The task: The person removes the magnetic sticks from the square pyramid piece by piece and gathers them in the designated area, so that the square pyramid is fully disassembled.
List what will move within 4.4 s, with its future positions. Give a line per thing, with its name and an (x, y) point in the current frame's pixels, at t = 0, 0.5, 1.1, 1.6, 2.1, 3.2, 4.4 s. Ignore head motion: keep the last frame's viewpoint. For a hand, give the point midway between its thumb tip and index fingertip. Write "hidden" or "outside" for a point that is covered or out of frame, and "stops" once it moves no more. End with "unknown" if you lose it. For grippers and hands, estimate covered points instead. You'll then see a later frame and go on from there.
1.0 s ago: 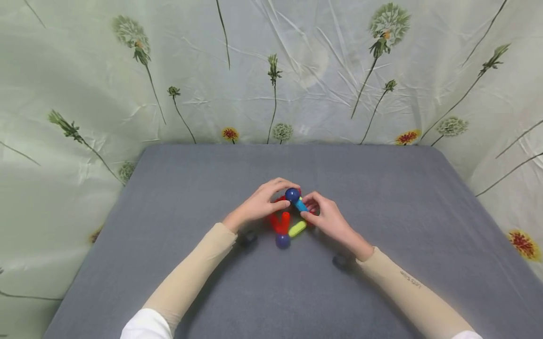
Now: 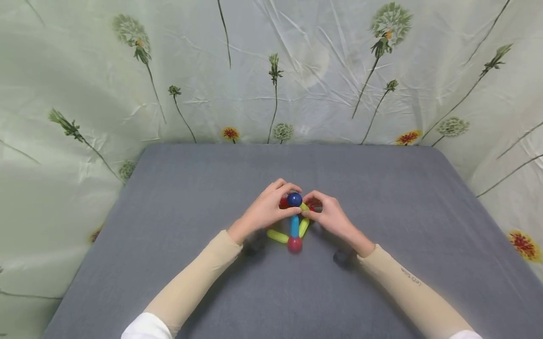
blue magnetic ball: (294, 200) (300, 194) (297, 201) (292, 189) (275, 170) (283, 173) (283, 173)
red magnetic ball: (294, 245) (276, 228) (272, 234) stops
red magnetic ball: (312, 211) (310, 226) (307, 236) stops
red magnetic ball: (284, 202) hidden hidden (301, 205) stops
red magnetic stick: (278, 211) (285, 195) (280, 199) (279, 200) (277, 200) (277, 200) (244, 175)
light blue magnetic stick: (294, 226) (284, 214) (281, 221) stops
red magnetic stick: (287, 201) (296, 202) (306, 203) (299, 207) stops
yellow magnetic stick: (305, 208) (305, 208) (302, 223) stops
yellow magnetic stick: (278, 236) (273, 216) stops
yellow magnetic stick: (304, 227) (294, 225) (290, 235) stops
left hand: (298, 202) (302, 196) (298, 204) (292, 188) (274, 169) (275, 199) (243, 174)

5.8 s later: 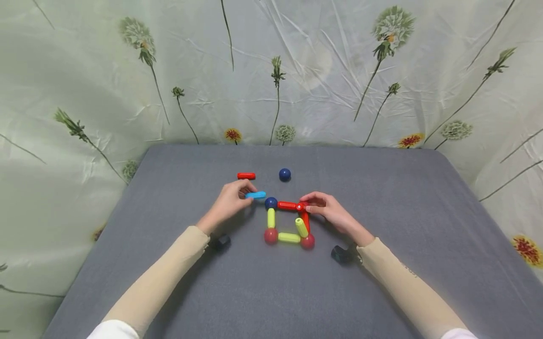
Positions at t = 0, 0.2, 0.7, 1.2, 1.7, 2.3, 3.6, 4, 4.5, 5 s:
light blue magnetic stick: (255, 195) (246, 185) (247, 180) stops
red magnetic stick: (300, 208) (300, 208) (300, 208) (300, 205) (261, 186) (247, 185) stops
yellow magnetic stick: (301, 227) (301, 227) (301, 227) (301, 227) (301, 227) (301, 227) (270, 198) (247, 189) stops
left hand: (252, 197) (241, 185) (240, 178) (298, 205) (255, 186) (236, 184) (264, 200) (239, 189) (268, 201) (276, 199)

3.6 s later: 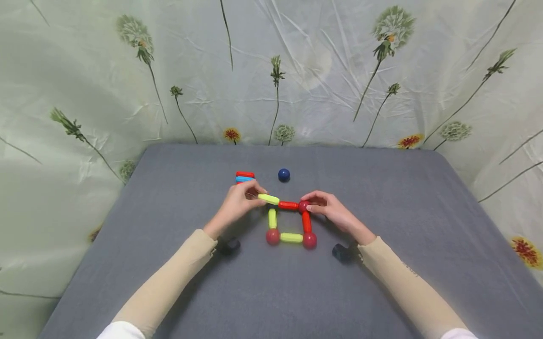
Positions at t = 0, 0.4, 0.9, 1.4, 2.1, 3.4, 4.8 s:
blue magnetic ball: (270, 204) (270, 204) (272, 203) (271, 198) (275, 176) stops
yellow magnetic stick: (269, 199) (246, 190) stops
red magnetic stick: (288, 205) (288, 205) (288, 205) (288, 205) (288, 205) (245, 197) (246, 194)
yellow magnetic stick: (272, 218) (272, 218) (272, 218) (272, 218) (272, 218) (272, 218) (245, 200)
left hand: (263, 200) (238, 190) (267, 202) (275, 199) (276, 173) (241, 197) (238, 201)

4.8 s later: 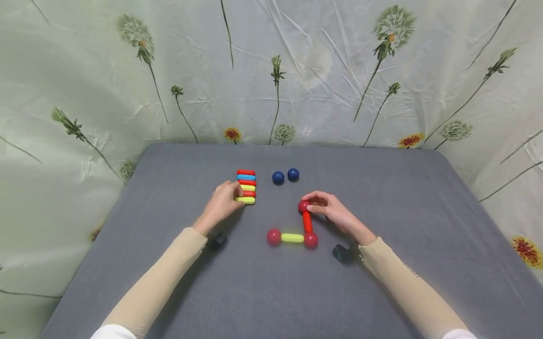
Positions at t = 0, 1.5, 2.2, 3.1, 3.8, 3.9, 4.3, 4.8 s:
red magnetic ball: (274, 237) (286, 187) stops
red magnetic ball: (311, 240) (311, 240) (311, 240) (311, 240) (282, 223) (281, 223) (279, 218) (273, 191)
red magnetic ball: (304, 206) (304, 206) (304, 206) (304, 206) (314, 216) stops
yellow magnetic stick: (292, 238) (292, 238) (292, 238) (253, 211) (243, 205) stops
red magnetic stick: (307, 222) (307, 222) (307, 222) (307, 222) (298, 218) stops
left hand: (239, 201) (286, 187) (287, 206) (251, 213) (274, 217) (282, 223) (283, 222) (273, 190)
right hand: (302, 205) (302, 205) (302, 204) (304, 205) (310, 210) stops

